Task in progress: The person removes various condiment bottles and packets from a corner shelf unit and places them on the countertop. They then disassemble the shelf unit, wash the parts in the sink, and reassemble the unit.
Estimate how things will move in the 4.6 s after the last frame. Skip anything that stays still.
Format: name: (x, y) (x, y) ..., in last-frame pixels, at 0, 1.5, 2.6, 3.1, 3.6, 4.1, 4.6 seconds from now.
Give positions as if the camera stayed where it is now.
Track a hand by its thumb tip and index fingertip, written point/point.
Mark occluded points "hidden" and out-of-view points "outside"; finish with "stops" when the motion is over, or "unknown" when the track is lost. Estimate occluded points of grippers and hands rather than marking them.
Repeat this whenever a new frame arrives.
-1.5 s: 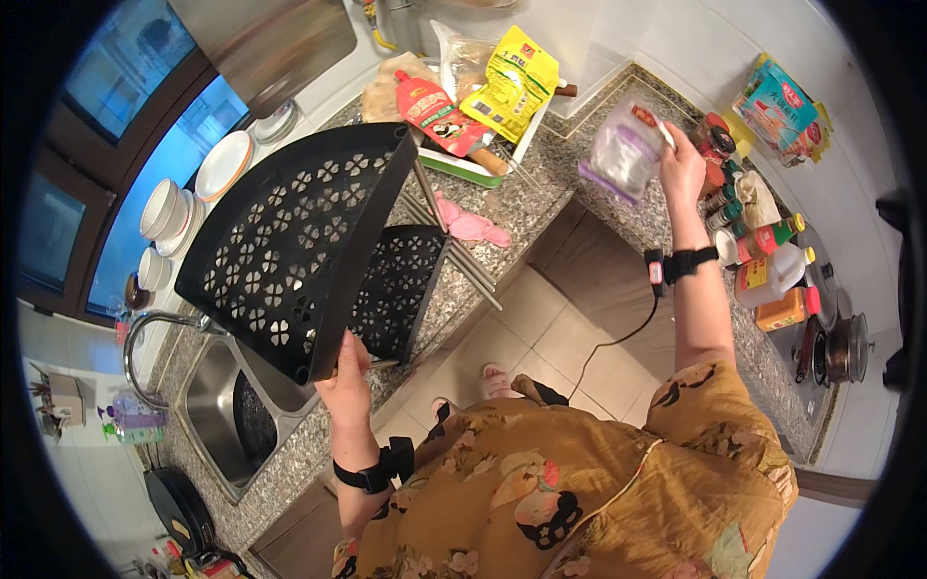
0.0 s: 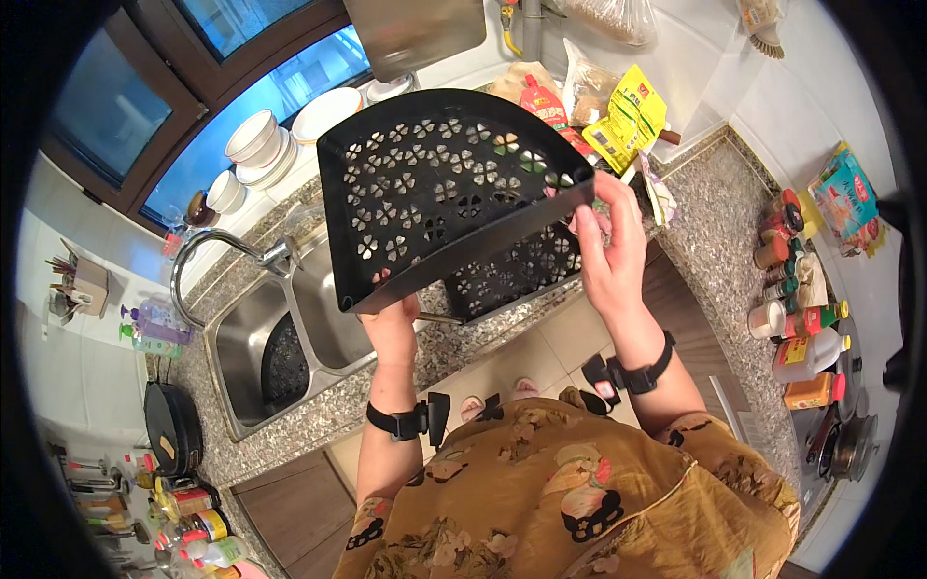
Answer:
black perforated corner shelf tray: (442, 195) (489, 150) (436, 170) (459, 180) (455, 162) (464, 150) (447, 226)
black perforated corner shelf tray: (514, 275) (466, 269) (431, 257) (437, 274) (450, 261) (445, 253) (462, 266)
steel shelf rod: (432, 317) (433, 282) hidden hidden (512, 304) (478, 295) hidden
steel shelf rod: hidden (392, 177) (369, 229) (373, 219) (383, 201) (381, 198) hidden
left hand: (398, 281)/(387, 271) (452, 264)/(461, 265) (520, 297)/(509, 275) (529, 302)/(527, 287) (537, 290)/(528, 295) (510, 289)/(501, 288) (419, 335)/(414, 321)
right hand: (580, 206)/(586, 186) (415, 265)/(474, 254) (444, 303)/(477, 292) (458, 293)/(501, 310) (481, 247)/(521, 276) (482, 248)/(532, 258) (573, 181)/(540, 158)

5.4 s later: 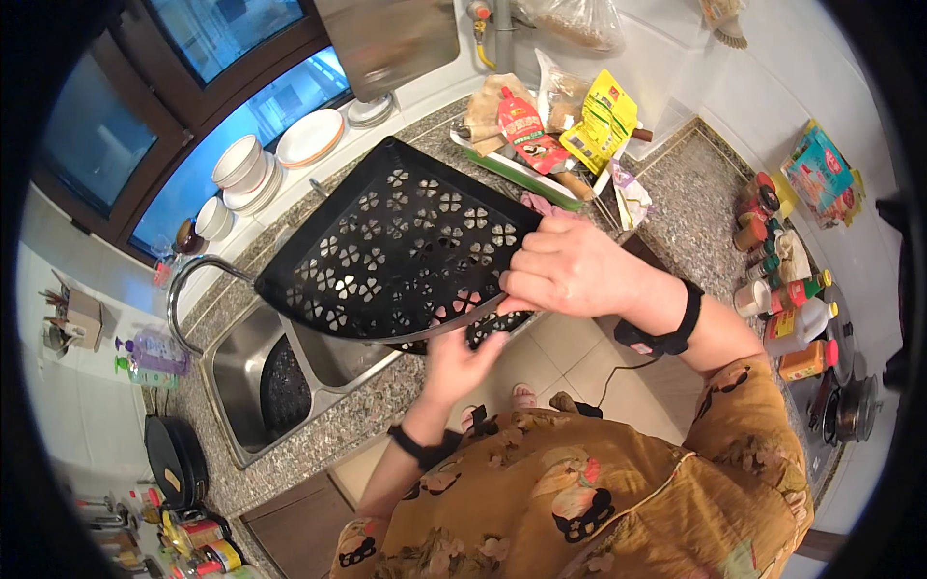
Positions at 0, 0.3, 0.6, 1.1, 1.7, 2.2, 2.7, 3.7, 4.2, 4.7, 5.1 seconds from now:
black perforated corner shelf tray: (398, 246) (382, 269) (390, 240) (391, 252) (480, 112) (640, 169) (604, 192) (441, 230) (395, 270) stops
black perforated corner shelf tray: (471, 318) (437, 320) (436, 314) (451, 317) (439, 279) (442, 289) (415, 311) (256, 411) (251, 416) (264, 418) (257, 383)
steel shelf rod: hidden hidden hidden hidden (331, 232) (324, 242) (279, 279) (183, 495) (179, 490) (181, 433) (226, 344)
steel shelf rod: hidden hidden hidden hidden (466, 183) (452, 178) (432, 189) (167, 329) (171, 331) (222, 309) (257, 254)
steel shelf rod: hidden hidden hidden hidden (539, 279) (522, 305) (532, 338) (325, 326) (337, 358) (363, 380) (359, 342)
left hand: (495, 333)/(485, 317) (562, 312)/(554, 309) (588, 272)/(579, 276) (574, 272)/(567, 284) (569, 277)/(564, 273) (397, 312)/(382, 314) (373, 348)/(373, 343) (268, 464)/(265, 462) (259, 466)/(255, 461) (272, 450)/(267, 444) (265, 416)/(249, 420)
right hand: (509, 307)/(531, 287) (478, 339)/(514, 318) (471, 330)/(516, 312) (503, 335)/(547, 298) (629, 127)/(624, 153) (746, 230)/(721, 224) (718, 232)/(695, 231) (497, 275)/(492, 249) (297, 428)/(276, 386) (334, 405)/(332, 395) (367, 347)/(378, 342)

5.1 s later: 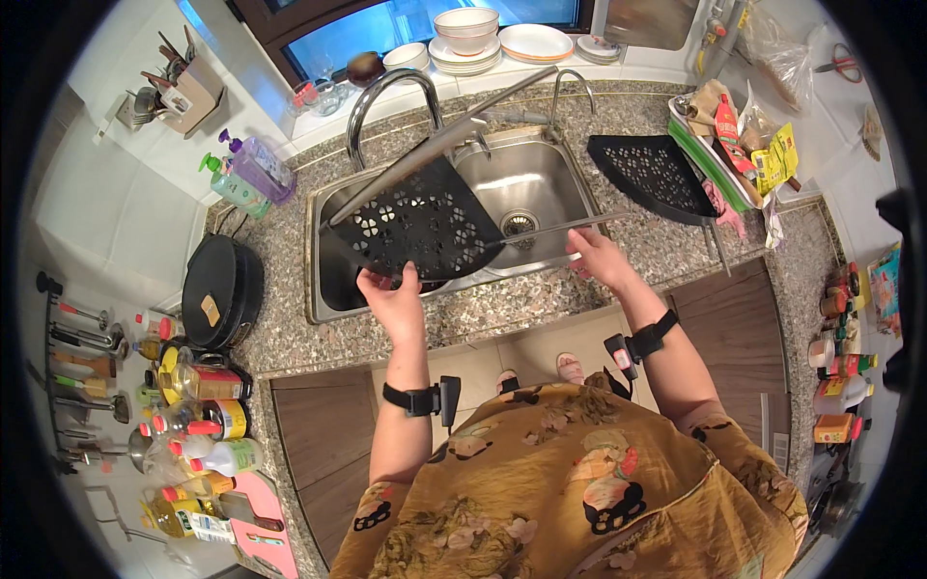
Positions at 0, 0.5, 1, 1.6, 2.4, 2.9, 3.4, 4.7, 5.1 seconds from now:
black perforated corner shelf tray: (417, 224) (404, 237) (460, 218) (457, 232) (451, 228) (426, 242) (443, 242) (415, 229) (436, 194)
steel shelf rod: (403, 169) (540, 160) (589, 264) (596, 280) (583, 248) (660, 175) (548, 150) (528, 186) (550, 221)
steel shelf rod: (500, 98) (506, 117) (532, 132) (525, 134) (507, 127) (420, 122) (561, 166) (533, 182) (553, 228)
steel shelf rod: (565, 226) (558, 222) (551, 220) (550, 211) (534, 206) (518, 179) (511, 220) (480, 184) (513, 176)
left hand: (408, 264)/(378, 263) (456, 262)/(406, 260) (468, 279)/(470, 252) (470, 297)/(470, 287) (482, 287)/(474, 278) (416, 285)/(412, 283) (436, 309)/(436, 291) (371, 206)/(374, 186) (371, 244)/(376, 201)
right hand: (568, 235)/(568, 238) (427, 233)/(421, 207) (478, 297)/(485, 289) (487, 320)/(498, 305) (501, 300)/(518, 283) (592, 209)/(599, 200) (489, 172)/(484, 156) (515, 199)/(529, 193) (519, 195)/(521, 188)

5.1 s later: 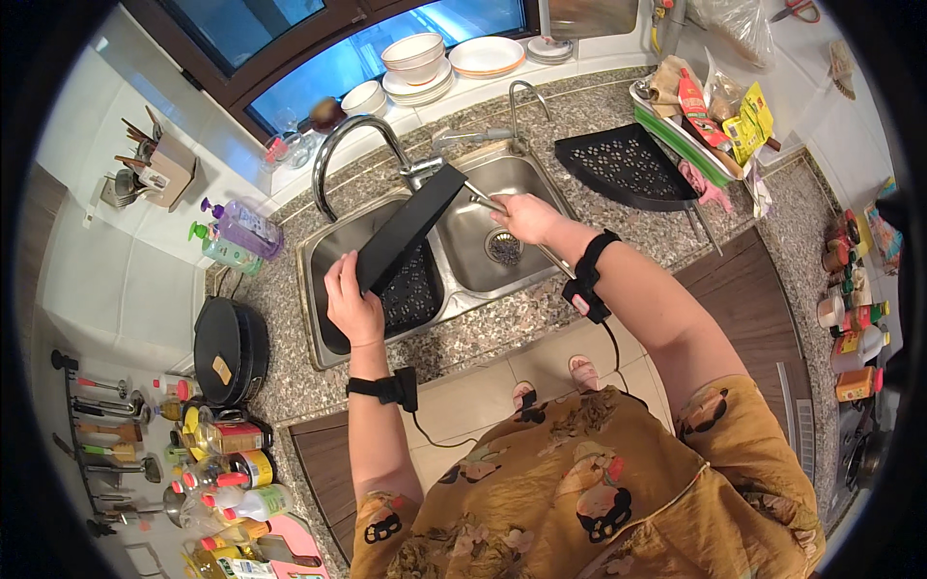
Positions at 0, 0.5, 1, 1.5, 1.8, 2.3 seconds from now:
black perforated corner shelf tray: (408, 232) (400, 246) (412, 259) (411, 272) (374, 269) (392, 284)
steel shelf rod: (529, 236) (462, 231) (438, 265) (412, 267) (498, 249) (558, 229)
steel shelf rod: (533, 242) (463, 237) (438, 260) (412, 262) (497, 243) (563, 233)
steel shelf rod: (485, 197) (432, 225) (453, 237) (475, 250) (488, 258) (568, 237)
left hand: (355, 289)/(352, 249) (404, 285)/(364, 248) (419, 265)/(416, 240) (395, 262)/(390, 240) (340, 263)/(333, 252) (342, 298)/(351, 272)
right hand: (494, 216)/(495, 207) (460, 244)/(454, 230) (444, 275)/(450, 268) (418, 274)/(429, 269) (462, 258)/(457, 254) (557, 248)/(549, 241)

